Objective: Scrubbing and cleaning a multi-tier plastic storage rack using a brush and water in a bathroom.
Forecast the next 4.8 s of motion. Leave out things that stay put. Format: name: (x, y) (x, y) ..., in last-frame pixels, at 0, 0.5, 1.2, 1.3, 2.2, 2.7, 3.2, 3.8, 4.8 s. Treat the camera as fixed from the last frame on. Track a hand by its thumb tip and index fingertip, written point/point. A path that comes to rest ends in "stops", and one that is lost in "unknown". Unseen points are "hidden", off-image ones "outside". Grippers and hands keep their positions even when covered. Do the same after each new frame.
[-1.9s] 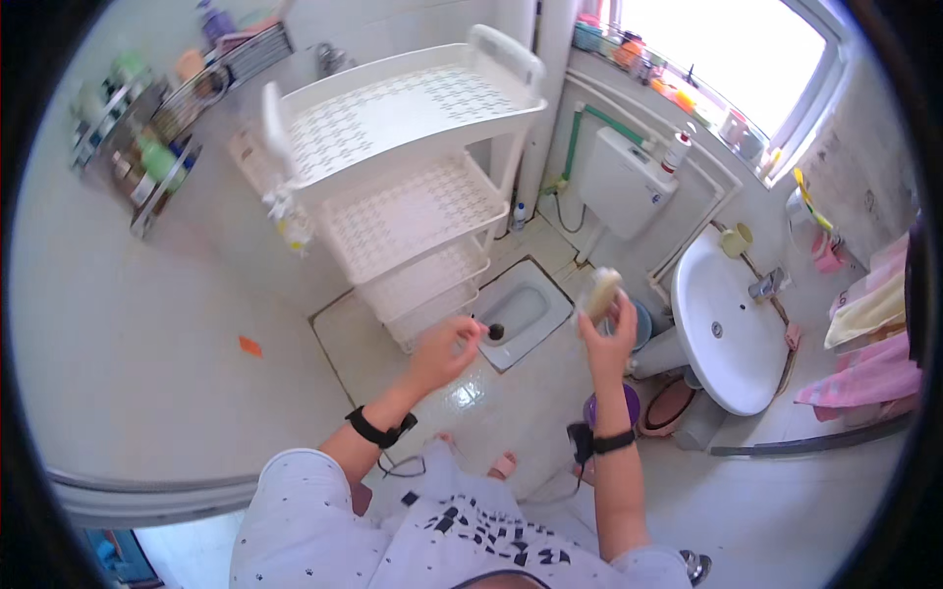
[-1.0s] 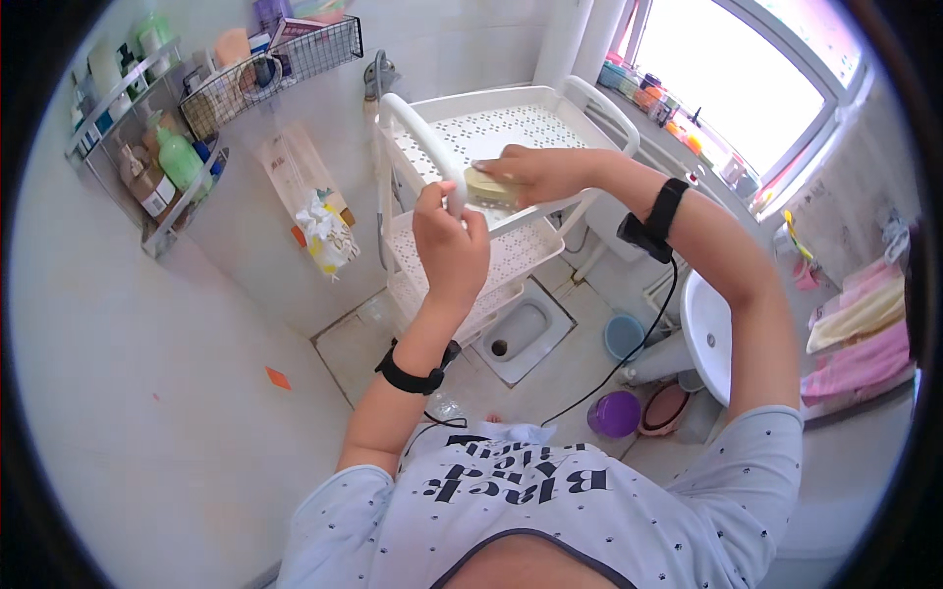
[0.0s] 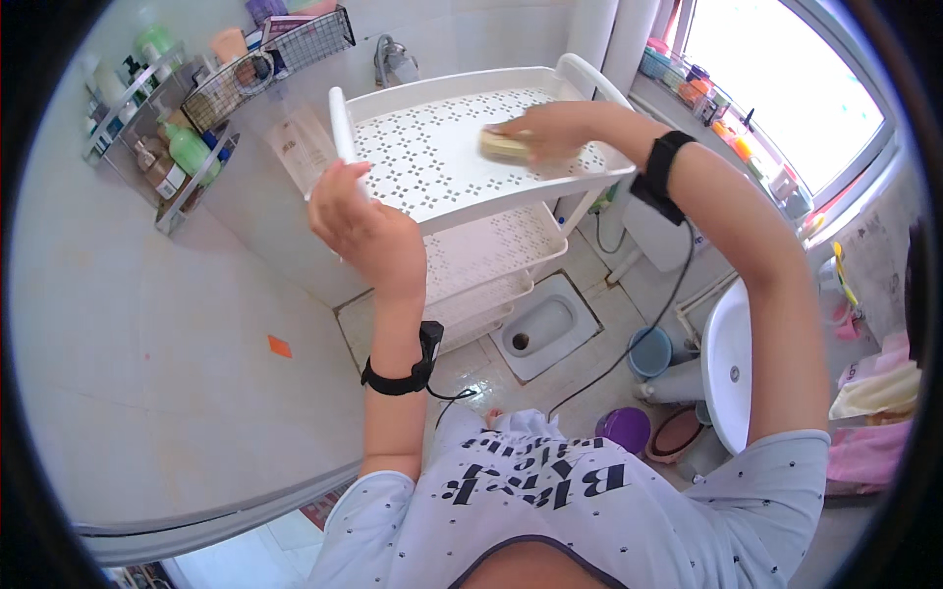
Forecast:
cream scrub brush: (508, 147) (488, 138) (436, 142) (457, 139) (522, 127) (478, 188) (480, 169) (593, 145) (604, 153)
left hand: (366, 209)/(353, 170) (365, 194)/(353, 164) (366, 201)/(355, 186) (366, 203)/(355, 188) (356, 194)/(352, 185) (357, 205)/(355, 198) (358, 209)/(355, 198) (363, 200)/(359, 190) (414, 182)/(409, 159)
right hand: (519, 172)/(471, 142) (500, 159)/(457, 137) (470, 156)/(423, 142) (483, 151)/(437, 133) (547, 142)/(510, 108) (493, 184)/(494, 174) (482, 198)/(480, 168) (570, 169)/(583, 142) (597, 175)/(611, 146)

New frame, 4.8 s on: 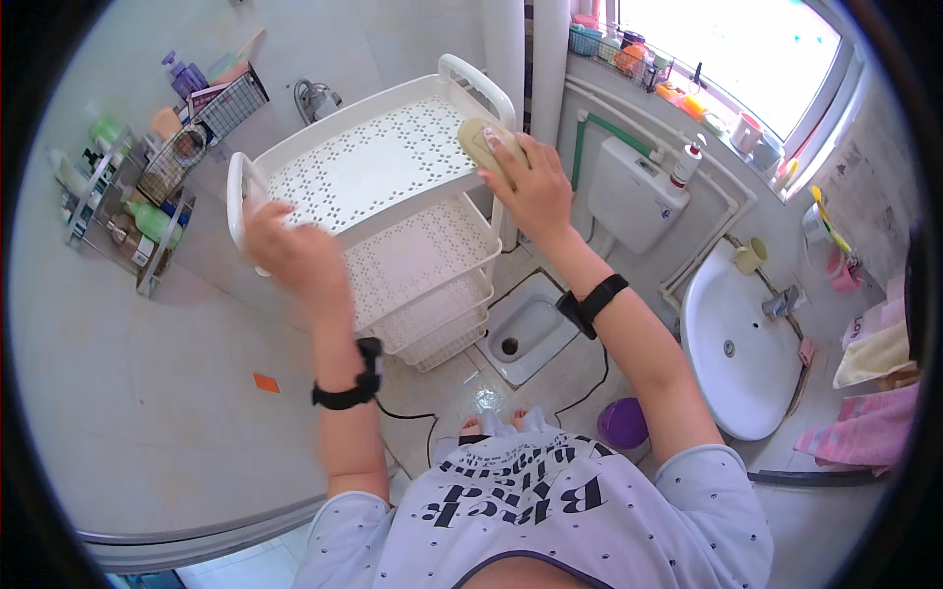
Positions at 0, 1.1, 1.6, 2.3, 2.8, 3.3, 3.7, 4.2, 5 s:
white multi-tier plastic storage cart: (395, 221) (368, 205) (393, 173) (425, 189) (421, 188) (415, 182) (410, 182) (383, 201) (322, 230)
cream scrub brush: (488, 146) (487, 117) (470, 125) (434, 126) (439, 155) (420, 109) (422, 116) (461, 139) (400, 149)
left hand: (294, 225)/(279, 209) (396, 180)/(402, 175) (451, 122)/(424, 119) (421, 146)/(400, 150) (426, 132)/(406, 138) (418, 126)/(401, 134) (424, 114)/(408, 120) (440, 117)/(426, 98) (299, 225)/(292, 219)
right hand: (485, 170)/(493, 136) (493, 123)/(481, 102) (473, 137)/(457, 111) (448, 139)/(432, 116) (441, 187)/(439, 136) (417, 127)/(422, 96) (431, 137)/(427, 104) (448, 162)/(469, 121) (381, 170)/(417, 139)

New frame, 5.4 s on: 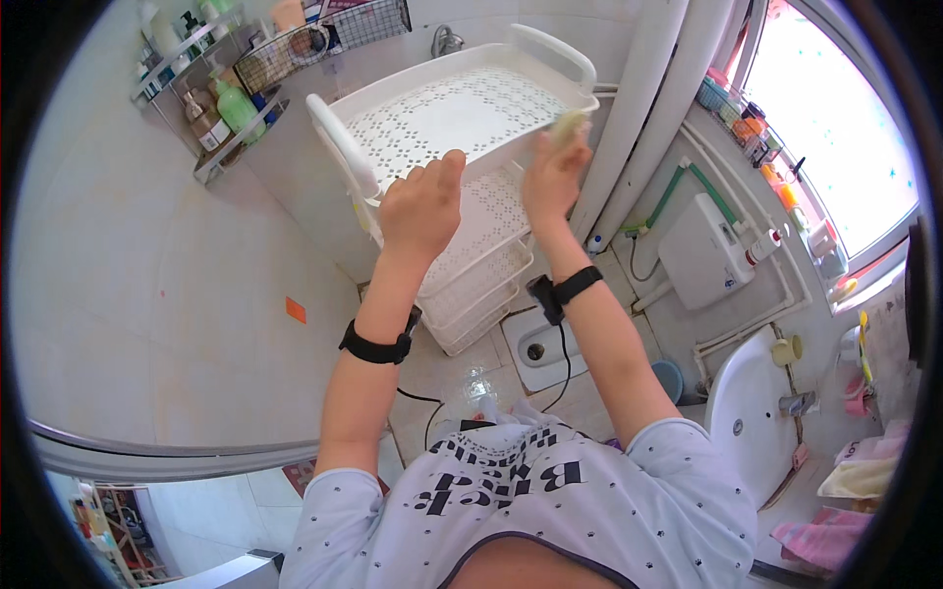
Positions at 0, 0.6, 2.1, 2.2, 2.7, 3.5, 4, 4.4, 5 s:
white multi-tier plastic storage cart: (457, 188) (442, 198) (424, 210) (429, 206) (435, 211) (462, 221) (478, 218) (471, 217) (466, 206)
cream scrub brush: (566, 130) (514, 143) (469, 149) (513, 119) (433, 161) (601, 178) (573, 181) (531, 166) (546, 150)
left hand: (450, 176)/(454, 167) (504, 189)/(524, 168) (454, 197)/(410, 186) (460, 193)/(411, 179) (427, 187)/(404, 183) (559, 197)/(547, 189) (424, 176)/(385, 153) (480, 181)/(458, 163) (480, 158)/(459, 159)
right hand: (540, 140)/(582, 127) (501, 173)/(533, 134) (469, 179)/(481, 133) (505, 141)/(522, 102) (441, 194)/(443, 134) (582, 192)/(626, 159) (544, 201)/(600, 171) (522, 174)/(575, 142) (522, 170)/(570, 137)

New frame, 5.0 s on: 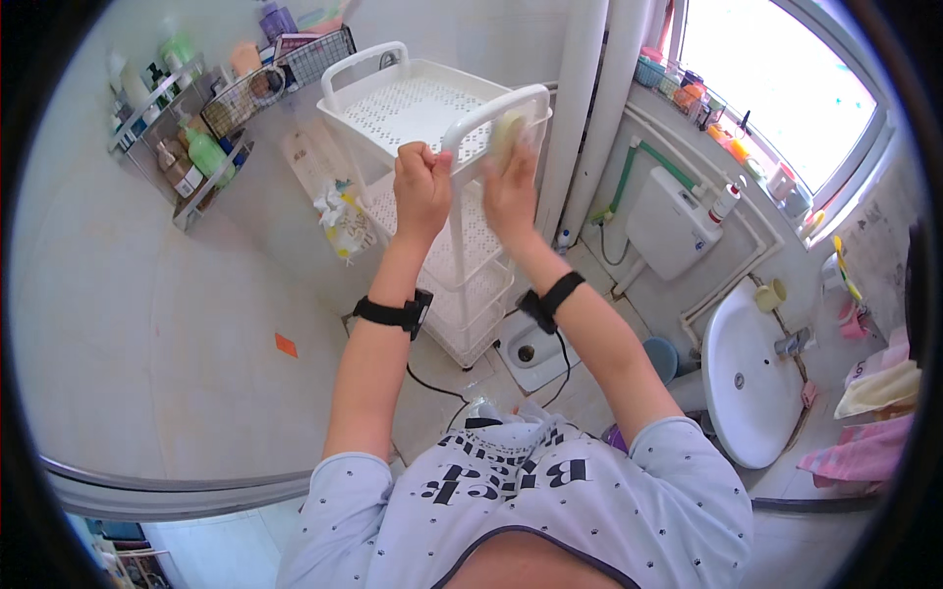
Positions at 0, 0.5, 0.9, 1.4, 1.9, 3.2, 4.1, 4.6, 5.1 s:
white multi-tier plastic storage cart: (439, 199) (428, 202) (441, 200) (446, 202) (437, 204) (422, 227) (398, 216) (389, 193) (389, 193)
cream scrub brush: (504, 140) (487, 144) (540, 144) (577, 195) (575, 221) (542, 236) (465, 255) (650, 272) (771, 371)
left hand: (446, 154)/(428, 158) (455, 148)/(435, 155) (512, 146)/(498, 141) (492, 155)/(463, 138) (457, 154)/(441, 135) (354, 165)/(332, 145) (353, 200)/(329, 189) (624, 270)/(635, 256) (769, 341)/(773, 327)
right hand: (485, 161)/(523, 125) (474, 170)/(507, 127) (529, 165)/(559, 127) (570, 212)/(594, 183) (564, 238)/(595, 205) (534, 248)/(560, 219) (463, 273)/(474, 236) (648, 275)/(664, 262) (768, 368)/(778, 378)

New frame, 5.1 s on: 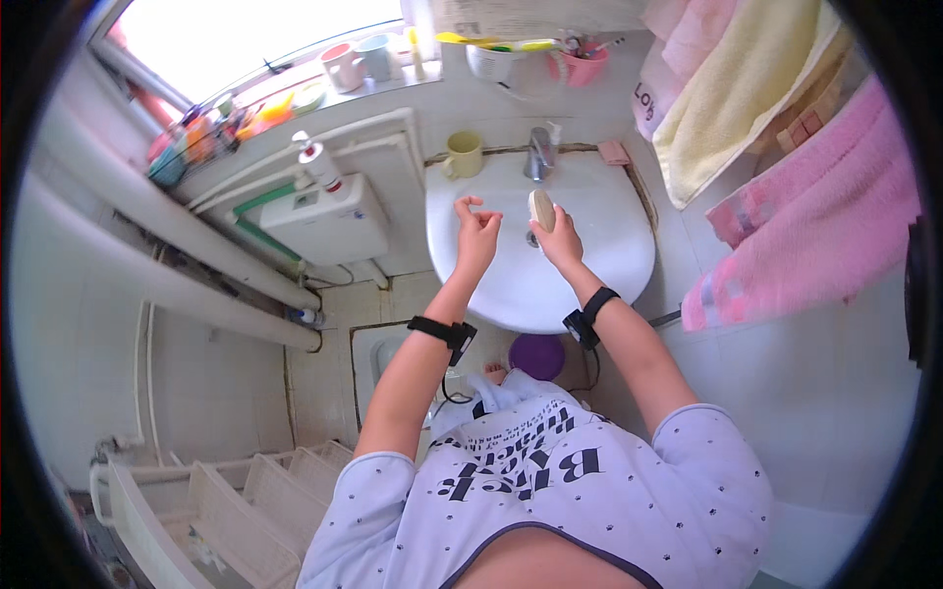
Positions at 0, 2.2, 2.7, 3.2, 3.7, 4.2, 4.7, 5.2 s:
white multi-tier plastic storage cart: (214, 523) (214, 523) (214, 523) (214, 523) (214, 523) (214, 523) (250, 548) (256, 557)
cream scrub brush: (541, 212) (538, 217) (538, 217) (557, 205) (463, 238) (164, 536) outside outside
left hand: (495, 217)/(480, 201) (553, 159)/(531, 149) (552, 163)/(529, 154) (513, 170)/(495, 166) (332, 296)/(319, 295) outside outside unknown
right hand: (533, 219)/(555, 203) (521, 210)/(530, 210) (528, 202)/(537, 208) (563, 189)/(548, 195) (455, 223)/(447, 235) (182, 546)/(152, 515) outside outside

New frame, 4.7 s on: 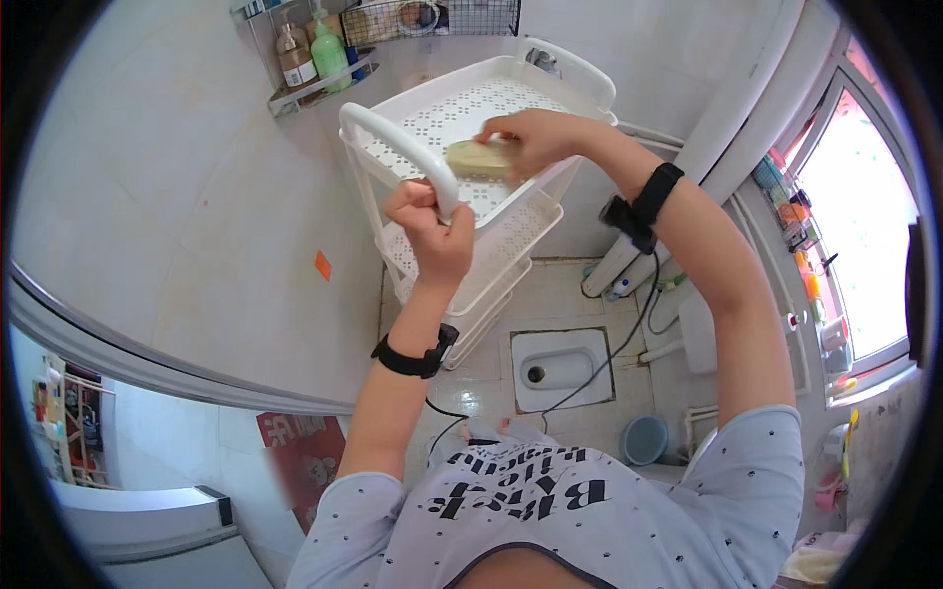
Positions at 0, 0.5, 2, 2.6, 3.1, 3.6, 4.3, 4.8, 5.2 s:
cream scrub brush: (480, 159) (439, 180) (527, 149) (442, 199) (449, 187) (453, 166) (433, 151) (437, 129) (420, 131)
left hand: (453, 204)/(420, 191) (414, 203)/(374, 183) (417, 197)/(381, 180) (408, 201)/(373, 186) (408, 207)/(374, 190) (410, 204)/(376, 188) (416, 203)/(382, 187) (414, 207)/(384, 181) (408, 204)/(379, 181)
right hand: (513, 176)/(482, 139) (447, 193)/(421, 158) (528, 162)/(508, 138) (471, 202)/(430, 178) (469, 196)/(442, 170) (468, 175)/(444, 151) (431, 160)/(423, 133) (425, 143)/(436, 120) (414, 144)/(418, 117)

